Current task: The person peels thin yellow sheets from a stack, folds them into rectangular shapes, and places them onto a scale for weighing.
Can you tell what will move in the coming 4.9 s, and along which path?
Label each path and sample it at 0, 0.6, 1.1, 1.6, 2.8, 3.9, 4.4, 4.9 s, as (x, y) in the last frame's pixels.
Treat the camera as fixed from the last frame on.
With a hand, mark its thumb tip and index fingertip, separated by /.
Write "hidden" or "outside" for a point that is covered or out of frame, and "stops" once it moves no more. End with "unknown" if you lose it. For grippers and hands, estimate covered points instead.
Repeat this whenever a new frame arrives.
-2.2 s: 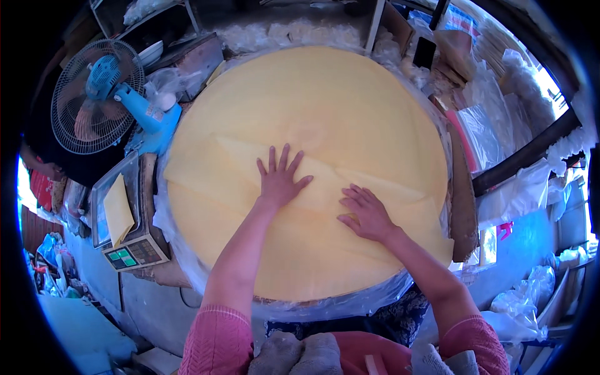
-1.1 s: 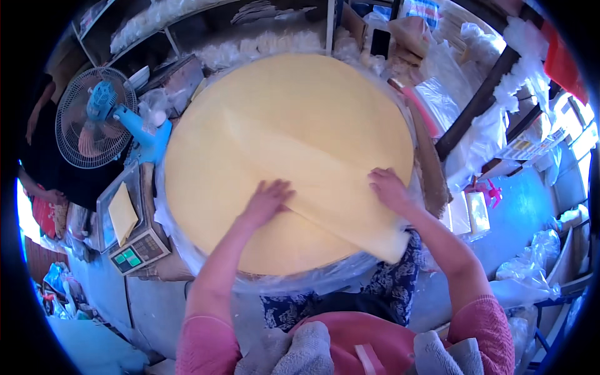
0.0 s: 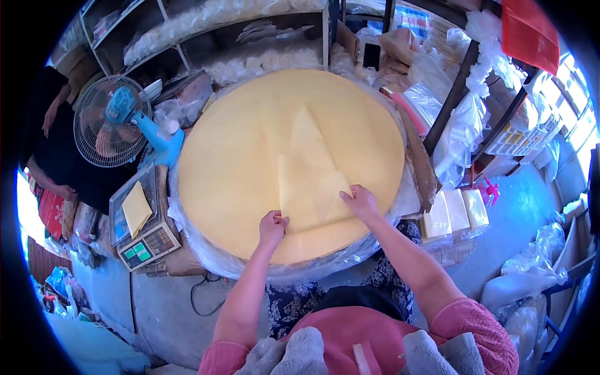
thin yellow sheet: (307, 178) (302, 185) (301, 185) (304, 180) (305, 194) (305, 193) (307, 208) (304, 192)
left hand: (287, 218)/(283, 216) (282, 229)/(271, 220) (312, 226)/(298, 207) (295, 195)/(285, 181) (280, 206)/(267, 189) (295, 239)/(300, 218) (278, 248)/(287, 226) (280, 213)/(272, 210)
right hand: (340, 197)/(351, 190) (337, 205)/(345, 207) (320, 218)/(321, 198) (321, 220)/(322, 199) (329, 157)/(336, 155) (345, 206)/(321, 199) (346, 221)/(332, 213) (334, 189)/(342, 196)

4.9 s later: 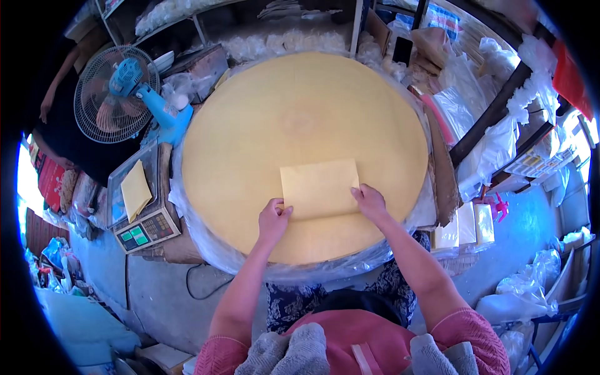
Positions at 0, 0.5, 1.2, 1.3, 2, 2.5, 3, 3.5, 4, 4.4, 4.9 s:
thin yellow sheet: (321, 188) (327, 190) (312, 210) (284, 196) (148, 176) (142, 177) stops
thin yellow sheet: (302, 139) (302, 139) (302, 139) (302, 139) (302, 139) (302, 139) (302, 139) (302, 139) (302, 139) (305, 152) (275, 117)
left hand: (292, 208)/(284, 204) (317, 186)/(307, 167) (295, 203)/(284, 190) (268, 195)/(260, 187) (137, 188)/(133, 186) (133, 189)/(124, 183) (289, 249)/(280, 227) (304, 261)/(289, 237) (309, 258)/(299, 241) (279, 247)/(278, 236) (187, 79)/(190, 78)
right hand: (352, 189)/(359, 196) (348, 187)/(358, 177) (353, 176)/(358, 160) (358, 178)/(360, 164) (360, 181)/(358, 171) (355, 182)/(352, 172) (361, 214)/(355, 199) stops

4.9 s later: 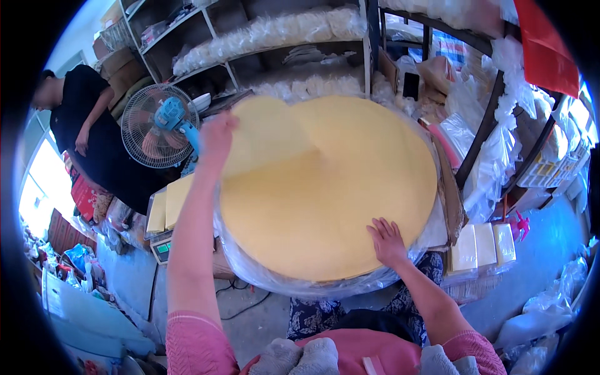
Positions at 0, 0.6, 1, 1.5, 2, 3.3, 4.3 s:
thin yellow sheet: (305, 155) (311, 194) (326, 191) (334, 185) (331, 178) (336, 199) (340, 210)
left hand: (229, 121)/(232, 120) (368, 248)/(366, 234) (298, 235)/(288, 215) (296, 259)/(296, 236) (280, 203)/(274, 192) (272, 179)/(274, 161) (286, 177)/(286, 167)
right hand: (377, 240)/(372, 226) (377, 235)/(369, 235) (413, 185)/(424, 169) (382, 237)/(378, 227) (392, 202)/(398, 202) (407, 175)/(404, 156) (422, 184)/(406, 175)

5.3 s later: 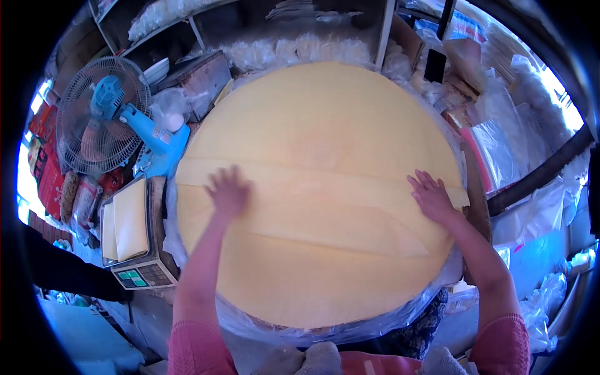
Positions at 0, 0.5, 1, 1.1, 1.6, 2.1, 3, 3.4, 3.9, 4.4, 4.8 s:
thin yellow sheet: (323, 208) (338, 231) (335, 237) (338, 221) (334, 228) (334, 217) (330, 236) (330, 232) (325, 221) (321, 200) (337, 243)
left hand: (257, 191)/(243, 171) (291, 262)/(312, 247) (314, 291)/(317, 282) (312, 276)/(310, 274) (310, 273)/(304, 276) (311, 276)/(305, 277) (347, 283)/(335, 259) (347, 282)/(335, 258) (302, 222)/(288, 205) (284, 185)/(278, 184) (276, 214)/(288, 197)
right hand: (418, 196)/(414, 178) (399, 267)/(391, 252) (391, 279)/(373, 277) (389, 280)/(379, 272) (371, 240)/(385, 225) (369, 230)/(376, 230) (358, 274)/(366, 251) (349, 239)/(356, 214) (345, 232)/(346, 210) (345, 176)/(348, 170) (368, 173)/(366, 167)

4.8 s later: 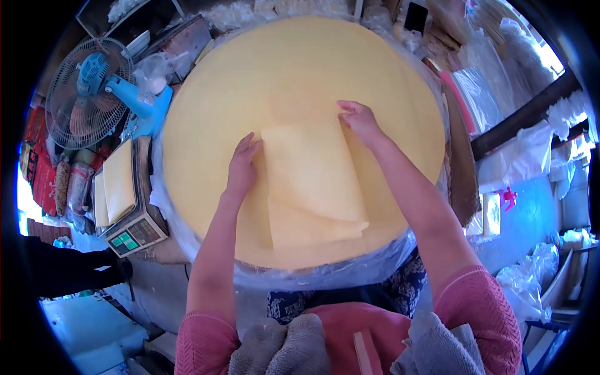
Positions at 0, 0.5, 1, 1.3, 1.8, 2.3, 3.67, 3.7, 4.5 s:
thin yellow sheet: (312, 183) (306, 182) (306, 184) (308, 182) (311, 206) (306, 178) (325, 219) (324, 220) (230, 201)
left hand: (249, 159)/(260, 141) (299, 218)/(282, 193) (302, 221)/(292, 200) (309, 245)/(301, 209) (287, 268)/(304, 245) (270, 206)/(267, 203) (314, 203)/(299, 176) (314, 207)/(300, 179) (231, 245)/(208, 215)
right hand: (338, 111)/(336, 107) (350, 185)/(354, 162) (340, 185)/(335, 160) (339, 187)/(325, 170) (360, 220)/(340, 215) (340, 176)/(349, 180) (338, 199)/(336, 169) (340, 203)/(340, 174) (247, 219)/(245, 201)

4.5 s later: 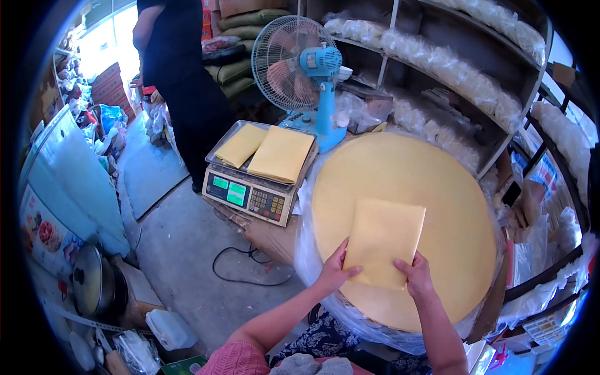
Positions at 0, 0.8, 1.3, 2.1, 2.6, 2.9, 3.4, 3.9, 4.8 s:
thin yellow sheet: (383, 243) (278, 151) (283, 150) stops
thin yellow sheet: (405, 192) (405, 192) (405, 192) (405, 192) (405, 192) (405, 192) (405, 192) (455, 273) (453, 270)
left hand: (361, 270)/(355, 240) (256, 159)/(254, 142) (328, 211)/(333, 194) (371, 319)/(376, 310) (370, 318)/(375, 312) (371, 320)/(378, 313) (369, 319)/(376, 311) (373, 314)/(374, 309) (376, 311)/(380, 309)
right hand: (396, 260)/(396, 250) (426, 317)/(423, 313) (427, 324)/(426, 320) (409, 336)/(410, 330) (393, 329)/(394, 326) (394, 326)/(394, 324) (390, 325)/(389, 323) (394, 321)/(394, 318) (393, 311)/(390, 306)

